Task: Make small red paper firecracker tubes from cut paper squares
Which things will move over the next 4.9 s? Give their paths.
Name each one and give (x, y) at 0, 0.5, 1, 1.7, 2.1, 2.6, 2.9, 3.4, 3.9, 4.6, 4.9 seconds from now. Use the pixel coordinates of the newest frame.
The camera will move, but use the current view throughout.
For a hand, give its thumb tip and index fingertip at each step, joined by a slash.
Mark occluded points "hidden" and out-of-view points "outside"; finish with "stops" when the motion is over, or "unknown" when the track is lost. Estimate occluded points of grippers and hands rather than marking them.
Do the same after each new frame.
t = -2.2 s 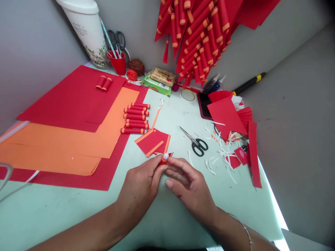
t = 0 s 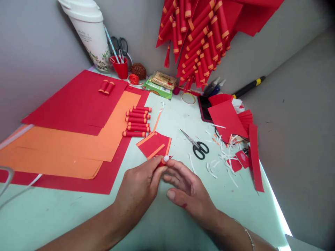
red paper tube rolled around a white stick: (165, 161) (165, 161) (163, 160) (163, 160) (164, 161) (164, 161) (162, 160) (159, 157) (159, 155) (152, 154) (152, 155)
left hand: (163, 166)/(167, 168) (162, 165)/(166, 165) (163, 164)/(165, 163) (163, 165)/(165, 164) (162, 166)/(165, 165) (162, 165)/(165, 163) (162, 164)/(164, 160) (163, 158)/(161, 166) (162, 155)/(161, 162) (154, 154)/(155, 158) (155, 157)/(155, 159)
right hand: (166, 193)/(166, 163) (169, 199)/(166, 162) (172, 207)/(167, 162) (173, 199)/(166, 162) (164, 198)/(165, 162) (162, 202)/(166, 160) (164, 203)/(166, 161) (164, 191)/(165, 167) (163, 190)/(165, 167) (155, 201)/(154, 195) (156, 199)/(155, 190)

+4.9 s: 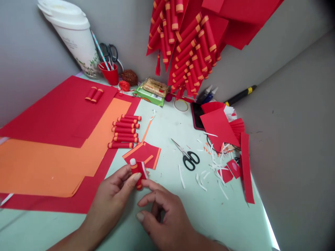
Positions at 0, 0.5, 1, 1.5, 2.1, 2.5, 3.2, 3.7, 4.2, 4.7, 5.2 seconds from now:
red paper tube rolled around a white stick: (138, 172) (141, 181) (140, 199) (133, 214) (125, 197) (122, 181) (124, 177) (124, 180) (123, 184) stops
left hand: (141, 174)/(141, 176) (140, 185)/(144, 184) (135, 205)/(145, 196) (130, 220)/(141, 209) (127, 199)/(136, 192) (120, 188)/(126, 187) (125, 181)/(129, 184) (123, 184)/(131, 181) stops
right hand: (138, 222)/(138, 212) (136, 219)/(142, 184) (130, 242)/(138, 197) outside/(133, 210) outside/(126, 196) (109, 224)/(116, 183) (120, 207)/(123, 176) (113, 218)/(122, 180) (105, 231)/(120, 183) (104, 236)/(120, 185) (104, 234)/(119, 182)

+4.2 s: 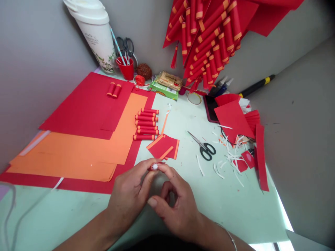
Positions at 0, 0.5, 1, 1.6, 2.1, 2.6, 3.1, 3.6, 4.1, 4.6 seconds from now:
red paper tube rolled around a white stick: (155, 167) (154, 168) (154, 166) (151, 162) (146, 162) (146, 162) (148, 164) (151, 165) (156, 166) (159, 169)
left hand: (154, 168)/(159, 165) (154, 169)/(159, 163) (154, 169)/(158, 165) (153, 166)/(153, 163) (151, 160)/(155, 155) (151, 159)/(155, 154) (153, 162)/(154, 155) (159, 167)/(157, 159) (165, 170)/(160, 168) (164, 173)/(162, 170)
right hand: (149, 203)/(154, 166) (148, 207)/(155, 168) (148, 205)/(154, 165) (149, 206)/(153, 167) (160, 183)/(164, 175) (158, 187)/(154, 172) (156, 187)/(156, 177) (159, 182)/(160, 176) (168, 187)/(163, 171) (166, 190)/(160, 171)

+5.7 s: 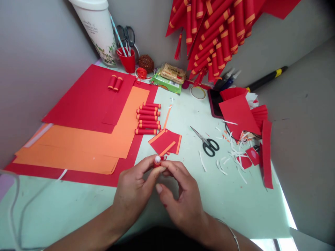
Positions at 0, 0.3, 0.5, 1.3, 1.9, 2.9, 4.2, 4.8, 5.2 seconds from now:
left hand: (161, 167)/(162, 162) (161, 166)/(163, 161) (162, 166)/(163, 162) (163, 167)/(164, 165) (160, 164)/(161, 161) (159, 160)/(159, 155) (157, 162)/(162, 157) (155, 160)/(159, 153) (156, 159)/(159, 154)
right hand: (160, 190)/(159, 165) (162, 189)/(160, 164) (162, 188)/(161, 163) (159, 190)/(160, 160) (161, 188)/(160, 163) (154, 184)/(165, 173) (160, 175)/(164, 177) (158, 172)/(162, 172) (155, 176)/(162, 168)

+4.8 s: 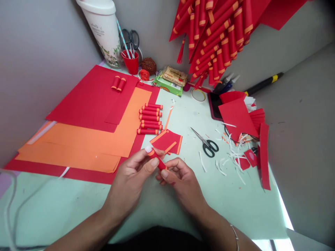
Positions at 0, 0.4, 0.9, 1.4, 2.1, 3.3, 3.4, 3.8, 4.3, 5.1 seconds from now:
red paper tube rolled around a white stick: (157, 160) (157, 159) (157, 160) (157, 159) (159, 161) (163, 160) (162, 161) (160, 162) (162, 168) (167, 170)
left hand: (158, 158)/(162, 152) (159, 157)/(161, 153) (161, 156)/(164, 157) (159, 155)/(162, 151) (161, 156)/(165, 153) (164, 157)/(167, 153) (164, 158)/(168, 154) (160, 159)/(165, 154) (165, 162)/(170, 159) (170, 170)/(174, 157)
right hand: (161, 170)/(164, 171) (157, 174)/(164, 167) (162, 168)/(161, 175) (159, 174)/(162, 170) (160, 178)/(166, 172) (166, 176)/(168, 173) (165, 175)/(167, 173) (161, 179)/(164, 175) (178, 171)/(172, 172) (177, 170)/(170, 164)

